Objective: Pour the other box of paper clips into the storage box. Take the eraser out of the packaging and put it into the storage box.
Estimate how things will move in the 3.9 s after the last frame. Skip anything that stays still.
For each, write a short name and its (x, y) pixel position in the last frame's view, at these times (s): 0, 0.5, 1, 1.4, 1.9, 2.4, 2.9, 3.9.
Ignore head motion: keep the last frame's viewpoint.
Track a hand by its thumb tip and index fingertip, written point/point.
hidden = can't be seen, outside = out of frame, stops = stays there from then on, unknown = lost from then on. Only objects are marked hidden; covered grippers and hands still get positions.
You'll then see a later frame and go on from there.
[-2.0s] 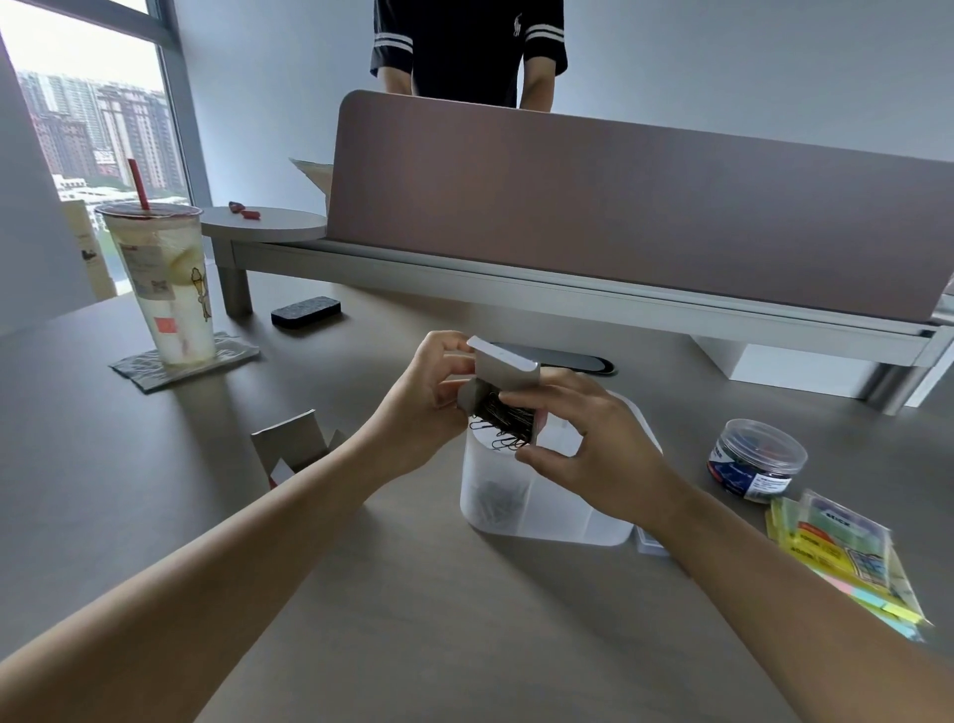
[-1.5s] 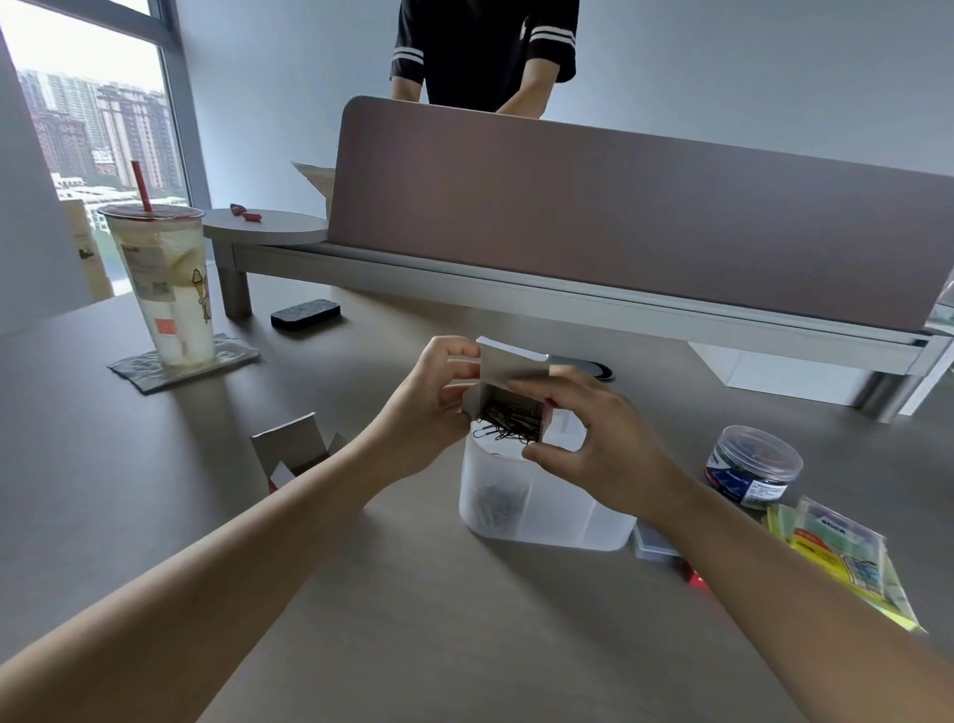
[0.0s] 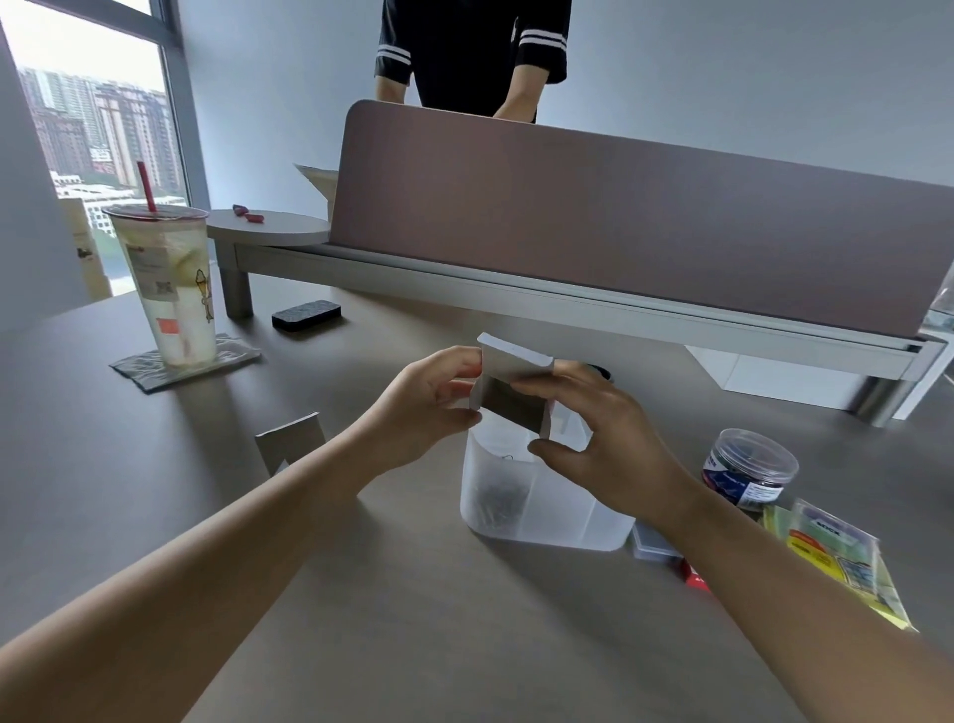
red and white paper clip box: (513, 389) (479, 497) (369, 549) (373, 524) (389, 552) stops
red and white staple box sleeve: (695, 577) (695, 577) (695, 577) (709, 562) (679, 610) (566, 602) (573, 602) (574, 610)
left hand: (476, 417)/(502, 370) (462, 548)/(454, 487) (379, 579)/(335, 543) (374, 564)/(318, 512) (522, 634)/(505, 567) (550, 642)/(554, 569) (551, 655)/(553, 589) (534, 649)/(550, 590)
right hand: (522, 444)/(502, 371) (488, 482)/(483, 433) (592, 652)/(586, 580) (677, 582)/(701, 526) (654, 640)/(667, 549) (597, 601)/(634, 568) (605, 601)/(624, 614) (566, 654)/(566, 565)

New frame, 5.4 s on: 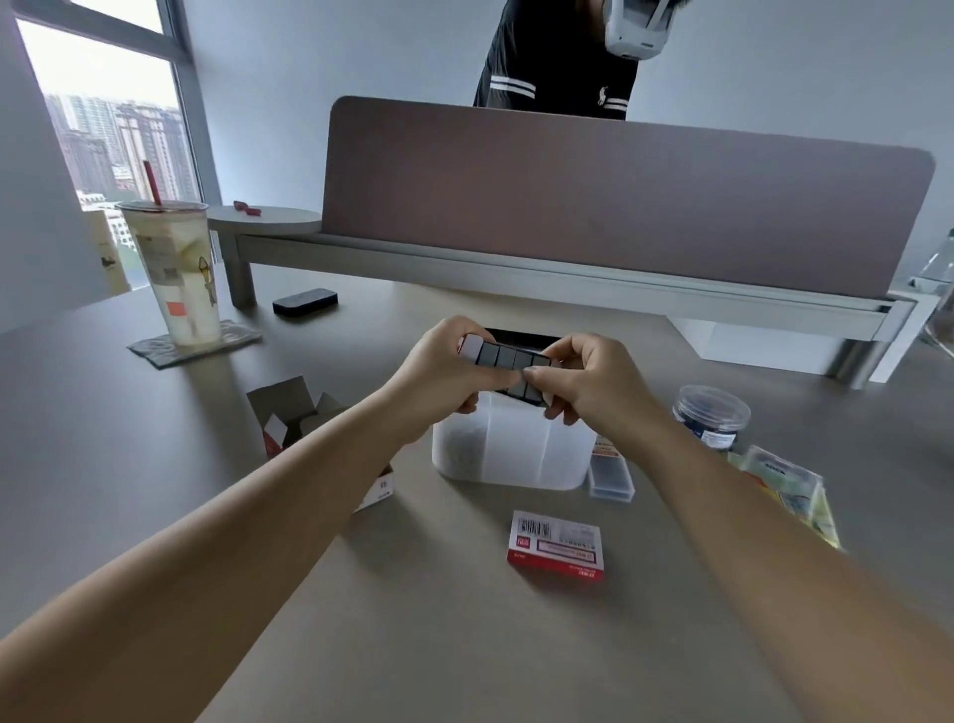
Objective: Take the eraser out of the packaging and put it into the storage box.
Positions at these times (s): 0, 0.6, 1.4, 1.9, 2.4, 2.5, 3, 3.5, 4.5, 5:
left hand: (520, 372)/(501, 348) (505, 376)/(497, 336) (501, 382)/(507, 335) (506, 382)/(511, 324) (507, 385)/(517, 326) (504, 379)/(520, 324) (485, 359)/(520, 316) (494, 365)/(522, 315) (500, 343)/(525, 304) (498, 336)/(525, 303)
right hand: (521, 365)/(535, 360) (516, 393)/(523, 369) (520, 398)/(518, 372) (523, 387)/(519, 358) (527, 383)/(522, 360) (529, 383)/(524, 360) (531, 382)/(528, 369) (532, 389)/(522, 371) (535, 383)/(516, 349) (533, 379)/(512, 345)

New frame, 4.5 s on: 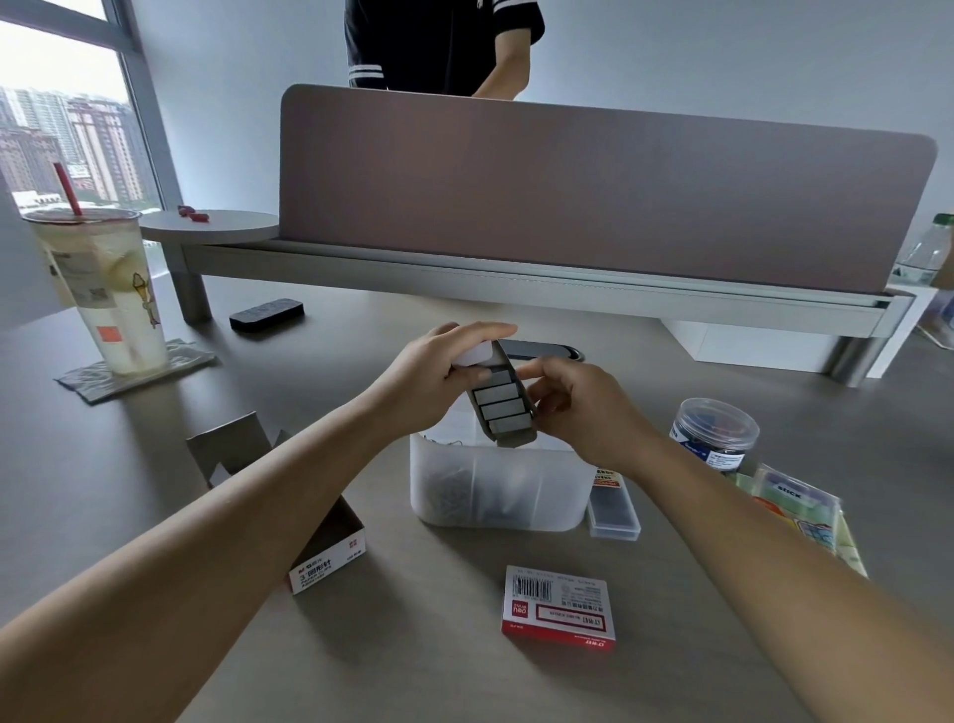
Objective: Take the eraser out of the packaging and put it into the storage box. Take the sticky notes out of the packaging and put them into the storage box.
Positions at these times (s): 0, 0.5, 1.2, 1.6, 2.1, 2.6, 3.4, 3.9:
red and white staple box sleeve: (558, 608) (558, 608) (558, 608) (558, 608) (558, 608) (489, 610) (285, 501) (299, 501)
gray cardboard inner tray: (498, 394) (497, 391) (495, 382) (486, 377) (494, 426) (315, 621) (187, 528) (164, 552)
bunch of silver staple strips: (501, 404) (500, 404) (504, 499) stops
left hand: (483, 367)/(510, 320) (481, 359)/(510, 319) (482, 374)/(505, 312) (475, 380)/(492, 304) (483, 454)/(474, 392) (329, 640)/(273, 614) (186, 556)/(133, 498) (484, 673)/(466, 549)
right hand: (525, 411)/(502, 372) (522, 407)/(498, 367) (515, 403)/(505, 353) (507, 406)/(500, 356) (560, 406)/(546, 383) (484, 648)/(481, 587) (261, 570)/(286, 465) (570, 656)/(572, 585)

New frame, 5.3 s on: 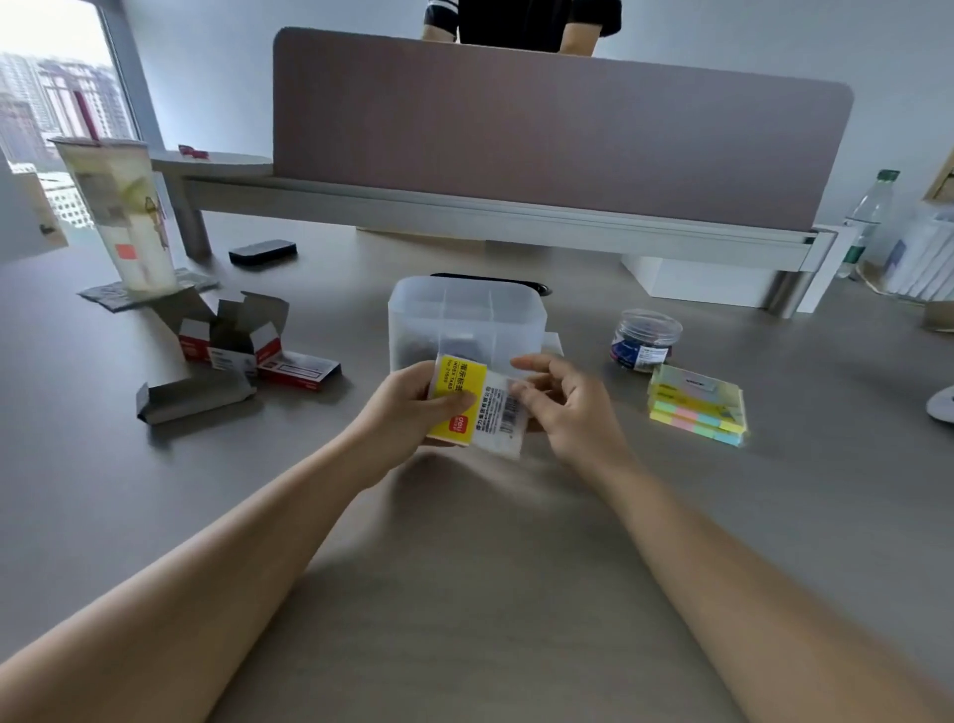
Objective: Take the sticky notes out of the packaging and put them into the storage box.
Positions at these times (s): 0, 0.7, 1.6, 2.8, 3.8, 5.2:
small clear wrapper with yellow header: (477, 405) (465, 392) (462, 390) (428, 380) (437, 384) (416, 371)
card of multicolored sticky index tabs: (492, 411) (479, 396) (476, 396) (506, 384) (569, 350) (507, 318)
left hand: (472, 390)/(477, 384) (452, 371)/(455, 370) (443, 368)/(451, 366) (413, 366)/(419, 356) (424, 369)/(431, 361) (408, 363)/(415, 351)
right hand: (509, 378)/(503, 358) (525, 383)/(522, 383) (521, 401)/(527, 392) (534, 374)/(539, 382) (576, 347)/(588, 327) (502, 311)/(497, 286)

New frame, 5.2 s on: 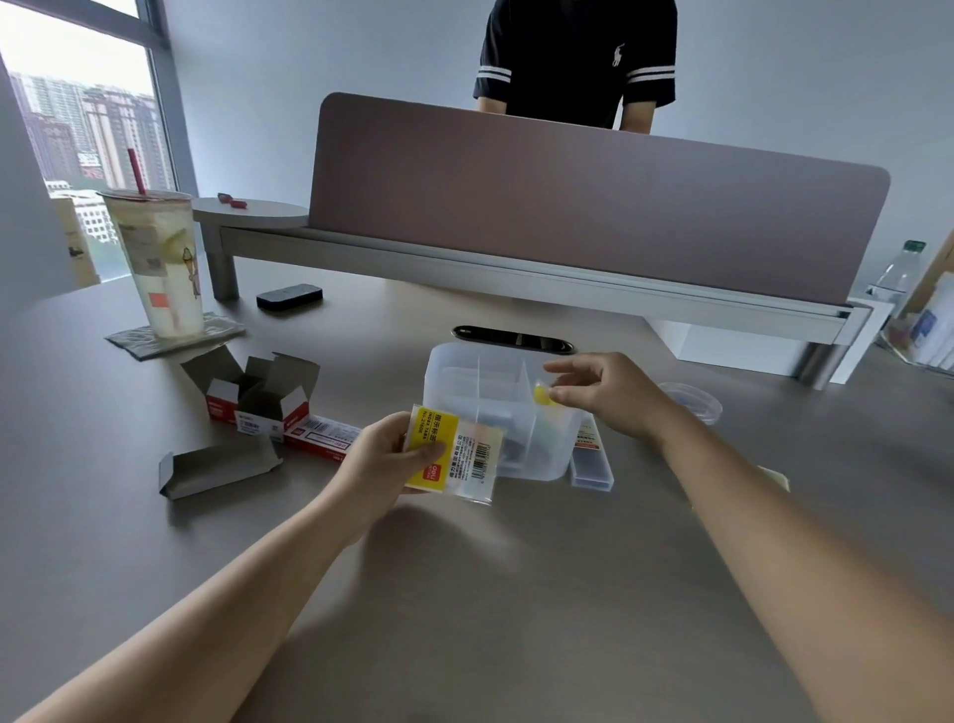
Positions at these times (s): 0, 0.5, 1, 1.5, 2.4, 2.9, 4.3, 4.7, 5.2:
small clear wrapper with yellow header: (453, 455) (345, 496) (298, 498) (303, 484) stops
large clear sticky note packet with yellow header: (774, 479) (774, 479) (774, 479) (774, 479) (672, 486) (555, 502) (506, 483) (487, 462) (460, 376)
left hand: (442, 442)/(452, 431) (324, 472)/(306, 427) (387, 551)/(348, 468) (522, 601)/(496, 489) (588, 592)/(548, 489) (530, 476)/(531, 468) (478, 447)/(478, 434) (452, 425)/(463, 421) (423, 352)/(432, 344)
right hand: (542, 391)/(535, 361) (490, 552)/(491, 501) (489, 550)/(488, 508) (621, 539)/(625, 488) (722, 459)/(706, 452) (590, 471)/(587, 442) (528, 469)/(568, 460) (556, 451)/(587, 420) (529, 354)/(511, 360)

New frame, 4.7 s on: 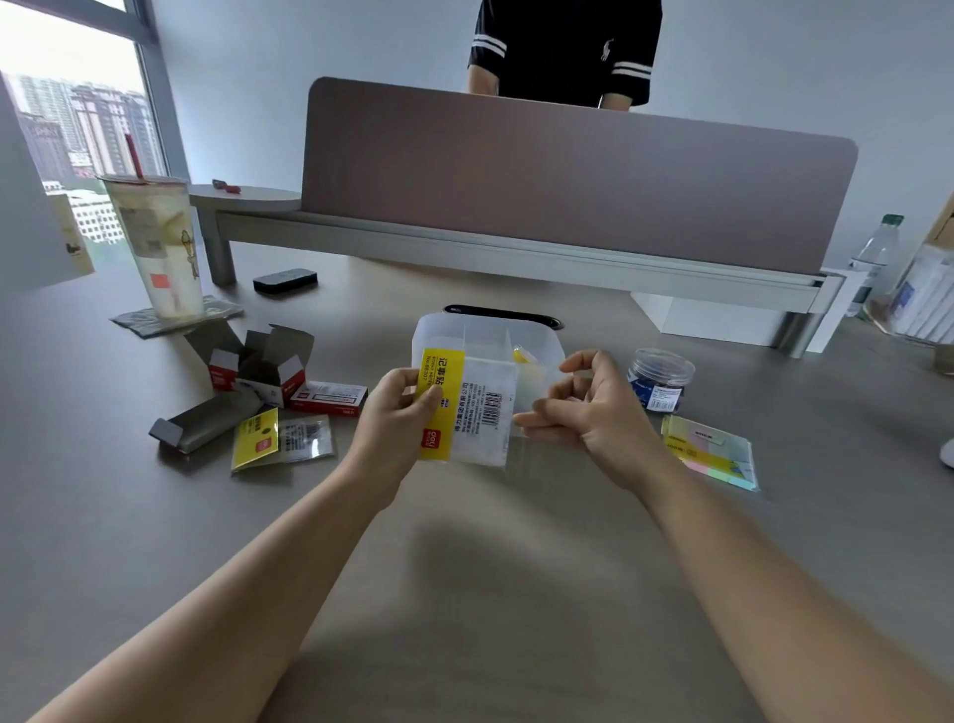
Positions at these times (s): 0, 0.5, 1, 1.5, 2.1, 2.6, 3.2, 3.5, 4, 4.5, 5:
large clear sticky note packet with yellow header: (467, 408) (441, 332) (459, 273) (461, 269) (411, 282) (414, 284) (428, 285) (436, 273) (436, 270) (439, 271) (418, 272)
narrow white-backed sticky note pad: hidden hidden hidden (483, 249) (497, 277) (485, 323) (487, 331) stops
narrow white-backed sticky note pad: hidden hidden hidden hidden (428, 311) (431, 315) (448, 313) (462, 300) (460, 289) (462, 292) (480, 286)
left hand: (436, 379)/(446, 375) (408, 314)/(417, 306) (433, 256)/(435, 252) (437, 256)/(438, 252) (390, 267)/(389, 264) (392, 271)/(392, 268) (407, 270)/(404, 267) (427, 268)/(417, 265) (419, 265)/(421, 261) (419, 262)/(421, 257) (399, 265)/(402, 261)
right hand: (531, 400)/(558, 370) (506, 312)/(488, 317) (483, 260)/(489, 267) (484, 254)/(480, 261) (522, 259)/(515, 274) (478, 309)/(484, 316) (479, 303)/(482, 290) (465, 282)/(457, 277) (462, 279)/(463, 279) (462, 285)/(460, 292) (492, 280)/(489, 284)

